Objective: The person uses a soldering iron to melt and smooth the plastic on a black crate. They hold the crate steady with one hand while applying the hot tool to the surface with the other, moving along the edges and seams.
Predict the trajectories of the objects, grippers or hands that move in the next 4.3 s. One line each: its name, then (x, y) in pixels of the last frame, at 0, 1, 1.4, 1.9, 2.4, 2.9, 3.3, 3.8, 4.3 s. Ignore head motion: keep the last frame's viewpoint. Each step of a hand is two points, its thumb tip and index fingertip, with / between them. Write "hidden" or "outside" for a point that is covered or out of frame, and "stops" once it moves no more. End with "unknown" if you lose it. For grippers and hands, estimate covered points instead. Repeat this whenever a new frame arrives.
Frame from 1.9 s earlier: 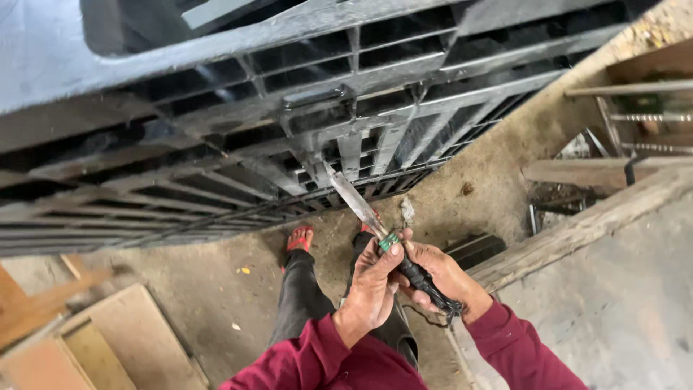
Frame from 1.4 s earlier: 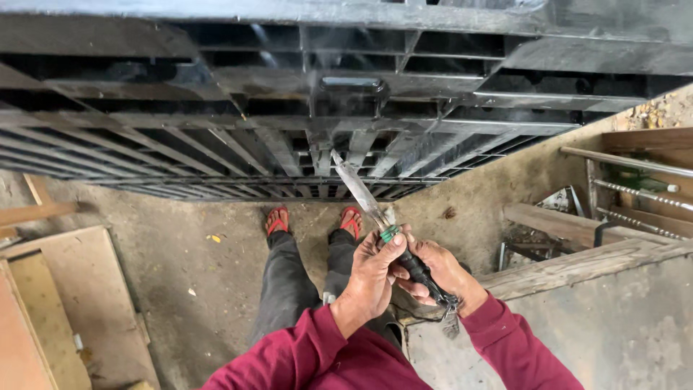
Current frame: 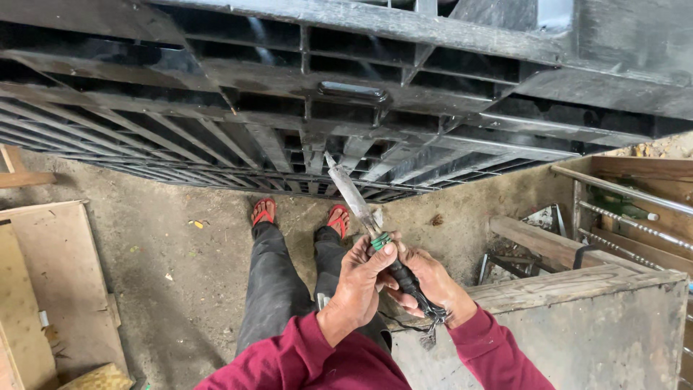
soldering iron with green and black handle: (378, 237) (353, 249) (351, 248) (347, 245) (314, 248) (305, 249) (301, 249) (288, 260) (321, 254)
left hand: (390, 247)/(395, 237) (361, 263)/(363, 248) (358, 262)/(357, 251) (340, 256)/(354, 259) (309, 259)/(310, 278) (301, 171)/(315, 137) (303, 155)/(327, 126) (309, 144)/(340, 124) (313, 147)/(342, 124)
right hand: (404, 242)/(396, 283) (370, 270)/(350, 265) (366, 267)/(350, 273) (348, 289)/(354, 251) (295, 298)/(323, 253) (279, 290)/(319, 249) (278, 289)/(301, 253) (281, 286)/(275, 266) (330, 279)/(311, 264)

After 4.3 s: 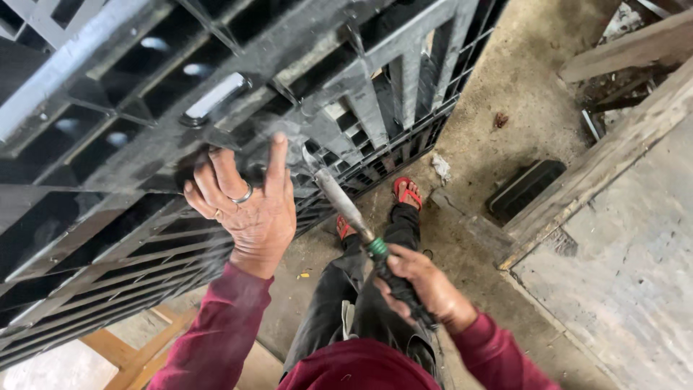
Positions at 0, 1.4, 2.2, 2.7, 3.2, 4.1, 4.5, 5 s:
soldering iron with green and black handle: (371, 243) (385, 251) (363, 261) (357, 247) (380, 255) (398, 228) (396, 212) (402, 219)
left hand: (283, 169)/(277, 135) (280, 162)/(278, 139) (292, 168)/(284, 139) (292, 170)/(283, 139) (293, 173)/(284, 144) (277, 187)/(277, 166) (276, 185)/(276, 171) (268, 186)/(270, 171)
right hand: (394, 257)/(372, 256) (407, 261)/(381, 269) (372, 278)/(358, 270) (358, 263)/(354, 243) (390, 277)/(374, 258) (417, 231)/(406, 249) (418, 211)/(441, 247) (424, 213)/(419, 242)

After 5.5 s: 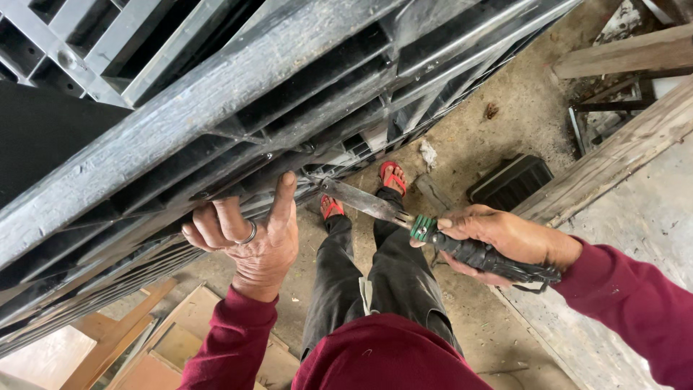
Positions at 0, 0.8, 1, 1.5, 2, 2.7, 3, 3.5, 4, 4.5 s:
soldering iron with green and black handle: (418, 226) (419, 220) (422, 230) (413, 230) (410, 227) (411, 228) (411, 231) (409, 236) (355, 259) (329, 261)
left hand: (277, 190)/(288, 174) (278, 192)/(288, 177) (276, 190)/(286, 177) (273, 190)/(283, 174) (273, 191)/(283, 176) (277, 192)/(286, 172) (278, 189)/(287, 173) (279, 190)/(287, 165) (287, 175)/(291, 154) (292, 179)/(288, 156)
right hand: (442, 223)/(435, 254) (445, 213)/(431, 246) (451, 229)/(420, 249) (440, 225)/(427, 256) (434, 222)/(417, 254) (437, 226)/(421, 252) (436, 227)/(424, 254) (436, 239)/(432, 264) (358, 280)/(347, 268) (329, 279)/(327, 257)

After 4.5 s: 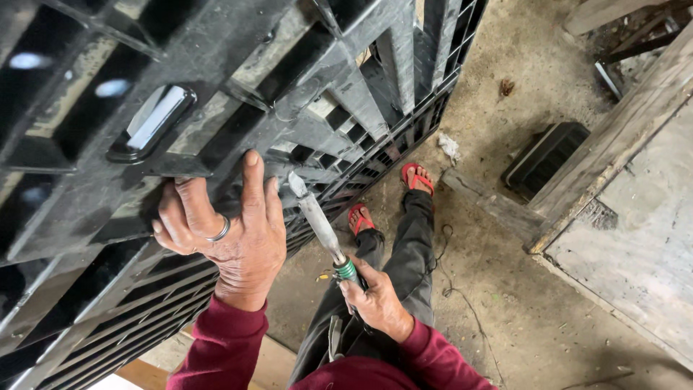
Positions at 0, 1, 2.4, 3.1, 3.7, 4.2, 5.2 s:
soldering iron with green and black handle: (341, 263) (341, 258) (395, 251) (394, 264) (391, 249) (339, 276) (338, 238)
left hand: (270, 181)/(254, 156) (266, 184)/(250, 156) (243, 185)/(237, 163) (244, 190)/(239, 173) (241, 214)/(234, 188) (208, 251)/(192, 236) (249, 238)/(214, 218)
right hand: (343, 283)/(339, 260) (341, 276)/(339, 253) (421, 255)/(411, 281) (412, 278)/(399, 285) (409, 274)/(417, 262) (364, 330)/(353, 248) (330, 267)/(337, 248)

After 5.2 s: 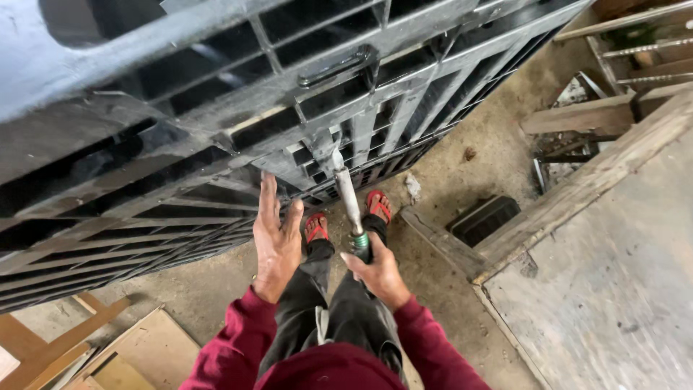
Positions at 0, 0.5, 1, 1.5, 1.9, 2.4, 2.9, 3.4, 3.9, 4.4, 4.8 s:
soldering iron with green and black handle: (357, 232) (352, 232) (357, 229) (363, 238) (387, 214) (392, 213) (376, 218) (377, 220) (394, 208) (416, 186) (425, 175)
left hand: (299, 201)/(268, 174) (288, 159)/(284, 150) (289, 162)/(282, 164) (293, 167)/(288, 159) (290, 172)/(285, 170) (288, 170)/(282, 166) (353, 228)/(355, 226) (389, 240)/(401, 222) (412, 228)/(423, 213) (440, 203)/(449, 193) (452, 191)/(454, 202)
right hand: (344, 256)/(353, 241) (339, 249)/(348, 242) (348, 247)/(353, 237) (359, 261)/(365, 238) (398, 240)/(402, 205) (405, 235)/(405, 197) (383, 243)/(384, 204) (393, 252)/(384, 208) (417, 241)/(400, 196) (446, 220)/(422, 172) (460, 205)/(431, 161)

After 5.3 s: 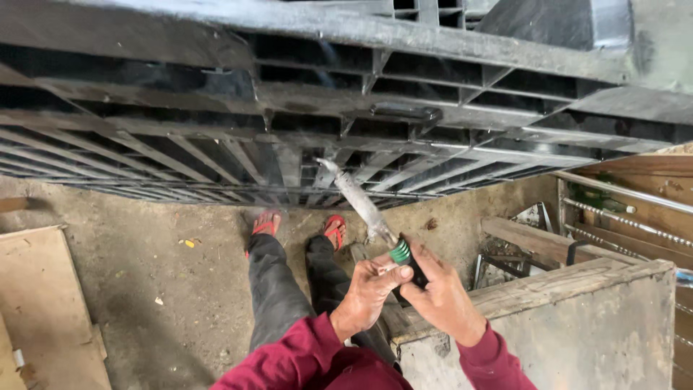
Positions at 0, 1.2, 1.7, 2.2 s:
soldering iron with green and black handle: (394, 245) (412, 235) (421, 232) (428, 233)
left hand: (406, 272)/(416, 262) (428, 261)/(434, 249) (439, 258)/(444, 247) (447, 261)/(451, 247)
right hand: (407, 281)/(407, 234) (428, 269)/(422, 223) (438, 269)/(431, 222) (446, 270)/(436, 223)

